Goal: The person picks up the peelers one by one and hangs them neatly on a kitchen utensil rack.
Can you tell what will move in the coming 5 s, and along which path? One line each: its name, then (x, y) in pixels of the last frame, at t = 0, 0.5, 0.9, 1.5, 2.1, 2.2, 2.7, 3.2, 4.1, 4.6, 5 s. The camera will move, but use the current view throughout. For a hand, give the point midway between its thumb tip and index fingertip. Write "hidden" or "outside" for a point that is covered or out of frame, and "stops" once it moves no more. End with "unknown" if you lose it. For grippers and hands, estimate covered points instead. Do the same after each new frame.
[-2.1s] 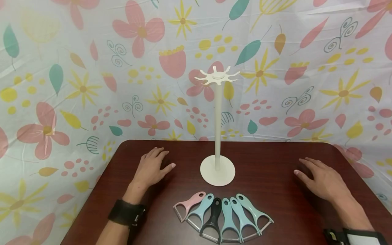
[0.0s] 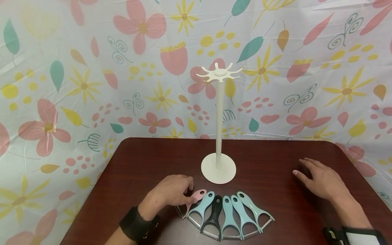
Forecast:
pink peeler: (194, 197) (194, 198) (194, 197) (194, 192) (193, 184) (193, 181) (195, 177) (199, 170) (207, 157) (209, 142) (210, 121)
left hand: (199, 196) (198, 199) (198, 199) (195, 194) (196, 185) (196, 184) (199, 179) (203, 172) (211, 159) (214, 145) (213, 124)

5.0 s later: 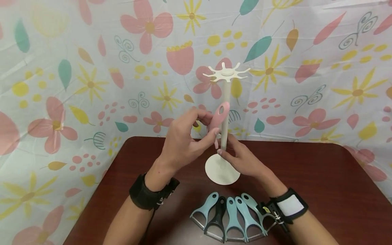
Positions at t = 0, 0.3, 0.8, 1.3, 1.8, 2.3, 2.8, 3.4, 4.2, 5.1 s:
pink peeler: (216, 121) (212, 107) (207, 94) (208, 92) (212, 95) (215, 96) stops
left hand: (220, 125) (216, 111) (211, 98) (212, 95) (216, 98) (219, 98) (219, 99) (220, 99) (195, 107) (211, 154)

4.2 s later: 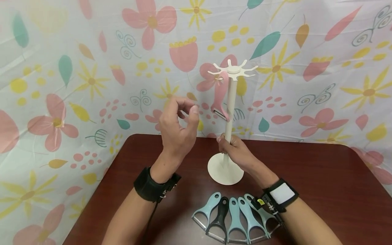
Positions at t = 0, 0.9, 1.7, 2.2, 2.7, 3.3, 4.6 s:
light blue peeler: (208, 208) (208, 208) (212, 201) (213, 203) (212, 203) (211, 202) (201, 154)
left hand: (199, 107) (214, 154) (219, 193) (218, 200) (218, 203) (218, 201) (208, 154)

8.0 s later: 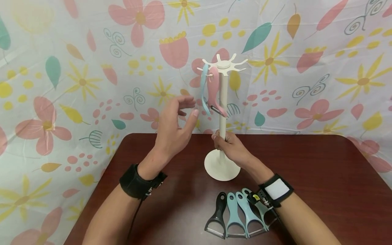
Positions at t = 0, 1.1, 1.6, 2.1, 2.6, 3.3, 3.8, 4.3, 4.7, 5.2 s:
black peeler: (219, 212) (219, 212) (219, 212) (220, 208) (221, 207) (221, 207) (218, 204) (214, 198) (207, 186) (203, 170)
left hand: (200, 106) (215, 167) (227, 192) (228, 198) (229, 200) (227, 204) (222, 204) (221, 196) (218, 183) (213, 165)

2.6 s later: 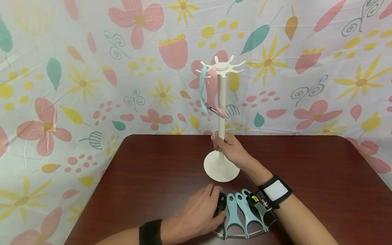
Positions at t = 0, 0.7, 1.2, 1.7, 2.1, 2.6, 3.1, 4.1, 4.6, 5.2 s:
black peeler: (219, 208) (219, 207) (216, 205) (212, 198) (206, 186) (202, 170) (199, 155) (193, 125) (191, 106) (191, 88)
left hand: (229, 201) (226, 204) (221, 205) (220, 197) (218, 183) (212, 166) (208, 151) (199, 121) (198, 103) (197, 86)

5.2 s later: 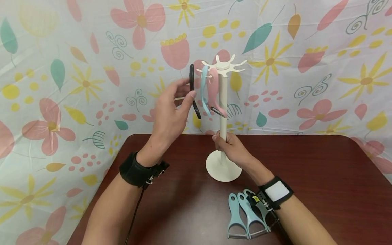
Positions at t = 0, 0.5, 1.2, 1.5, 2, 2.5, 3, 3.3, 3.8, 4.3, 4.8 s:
black peeler: (192, 88) (195, 82) (199, 81) (200, 81) (206, 84) stops
left hand: (199, 86) (201, 79) (205, 78) (205, 78) (204, 79) (202, 85) (199, 98) (201, 107) (211, 120) (233, 121) (239, 118)

